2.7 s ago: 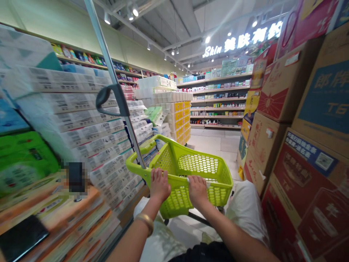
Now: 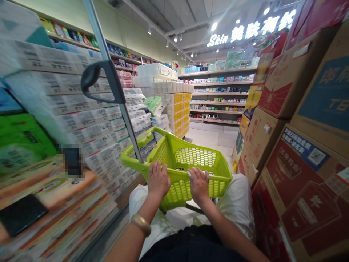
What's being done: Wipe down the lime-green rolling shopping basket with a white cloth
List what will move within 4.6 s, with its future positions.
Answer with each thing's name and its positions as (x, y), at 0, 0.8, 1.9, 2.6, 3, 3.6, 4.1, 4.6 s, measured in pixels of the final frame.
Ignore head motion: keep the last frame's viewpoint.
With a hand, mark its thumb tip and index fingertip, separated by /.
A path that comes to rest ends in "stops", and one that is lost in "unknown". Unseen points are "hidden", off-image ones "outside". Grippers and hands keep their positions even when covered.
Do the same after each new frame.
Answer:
lime-green rolling shopping basket: (178, 166) (178, 165) (179, 164) (180, 163) (177, 161) (174, 159) (177, 157) (183, 158)
white cloth: (190, 174) (202, 176) (178, 172) (183, 171) (208, 173) (213, 175) (203, 178) (196, 183)
left hand: (166, 176)/(166, 166) (169, 180)/(171, 166) (167, 179)/(170, 166) (166, 176)/(169, 163) (164, 173)/(165, 161) (159, 170)/(160, 157) (172, 176)/(175, 158) (180, 189)/(185, 171)
right hand: (192, 177)/(188, 170) (203, 180)/(201, 171) (182, 178)/(177, 169) (186, 175)/(182, 167) (207, 175)/(204, 169) (213, 178)/(210, 172) (205, 182)/(202, 174) (199, 189)/(193, 179)

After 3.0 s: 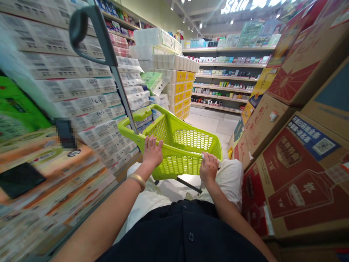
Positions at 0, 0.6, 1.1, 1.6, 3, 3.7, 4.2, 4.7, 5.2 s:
lime-green rolling shopping basket: (173, 143) (171, 141) (174, 139) (180, 140) (181, 140) (184, 138) (184, 139) (185, 141) (187, 139)
white cloth: (203, 156) (208, 159) (198, 161) (191, 164) (180, 158) (182, 161) (187, 166) (201, 163) (195, 161)
left hand: (159, 153)/(161, 142) (154, 150)/(157, 138) (168, 157)/(171, 140) (175, 169)/(181, 152) (170, 168)/(177, 151) (170, 162)/(175, 148) (182, 177)/(186, 162) (181, 173)/(183, 163) (178, 166)/(180, 160)
right hand: (202, 158)/(200, 152) (209, 161)/(206, 156) (200, 164)/(198, 157) (193, 170)/(189, 161) (183, 162)/(180, 155) (187, 165)/(182, 158) (190, 169)/(186, 164) (201, 164)/(199, 163) (198, 164)/(193, 159)

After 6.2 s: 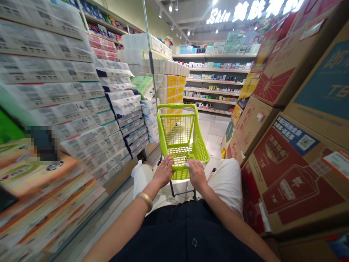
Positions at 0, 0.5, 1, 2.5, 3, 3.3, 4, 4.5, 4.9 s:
white cloth: (187, 165) (195, 162) (197, 163) (184, 165) (194, 161) (174, 165) (173, 168) (191, 164) (190, 165)
right hand: (188, 167)/(183, 164) (195, 166)/(191, 161) (197, 166)/(193, 160) (185, 166)/(182, 164) (195, 162)/(195, 166) (175, 166)/(175, 169) (175, 170)/(173, 167) (191, 166)/(187, 163) (191, 168)/(187, 164)

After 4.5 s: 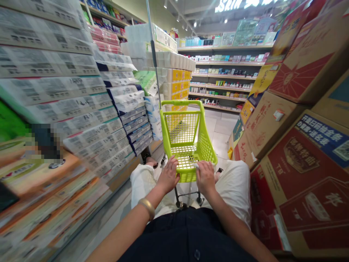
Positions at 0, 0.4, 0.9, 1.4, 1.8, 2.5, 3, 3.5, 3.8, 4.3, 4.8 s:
white cloth: (197, 166) (196, 167) (181, 170) (185, 169) (201, 165) (202, 163) (196, 166) (180, 171) (205, 164) (192, 168) (180, 170)
right hand: (197, 168)/(193, 164) (198, 170)/(193, 165) (184, 173)/(178, 168) (187, 172)/(181, 167) (202, 169)/(197, 164) (203, 167)/(199, 163) (198, 169)/(193, 164) (184, 174)/(177, 168) (205, 168)/(201, 162) (195, 171)/(189, 166) (183, 174)/(176, 168)

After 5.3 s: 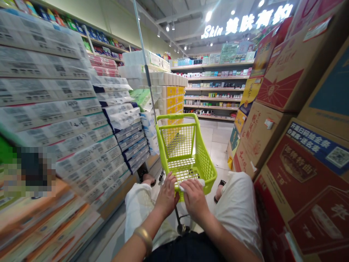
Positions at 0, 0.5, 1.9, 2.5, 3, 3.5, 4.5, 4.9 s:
lime-green rolling shopping basket: (184, 156) (183, 156) (184, 154) (186, 155) (186, 154) (182, 157) (182, 163) (182, 162)
white cloth: (190, 185) (200, 179) (192, 181) (200, 178) (202, 176) (179, 189) (193, 184) (193, 187)
left hand: (174, 192)/(178, 181) (173, 192)/(178, 180) (173, 189)/(177, 178) (173, 188)/(178, 176) (170, 184)/(175, 174) (162, 195)/(171, 176) (185, 208)/(186, 201) (184, 209)/(184, 203)
right hand: (187, 190)/(180, 184) (201, 184)/(196, 179) (189, 186)/(182, 181) (200, 182)/(194, 179) (204, 178)/(200, 176) (184, 193)/(176, 188) (197, 186)/(190, 185) (195, 198)/(189, 198)

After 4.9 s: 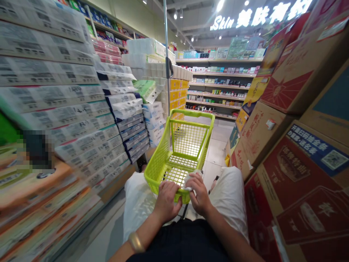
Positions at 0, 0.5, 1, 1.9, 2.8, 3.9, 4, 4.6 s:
white cloth: (190, 179) (191, 176) (193, 166) (188, 187) (188, 186) (190, 173) (188, 179) (190, 175)
right hand: (191, 189)/(185, 188) (192, 181)/(187, 181) (195, 169)/(190, 170) (189, 188)/(184, 188) (189, 190)/(185, 190) (190, 182)/(186, 181) (189, 190)/(184, 189) (190, 184)/(186, 182)

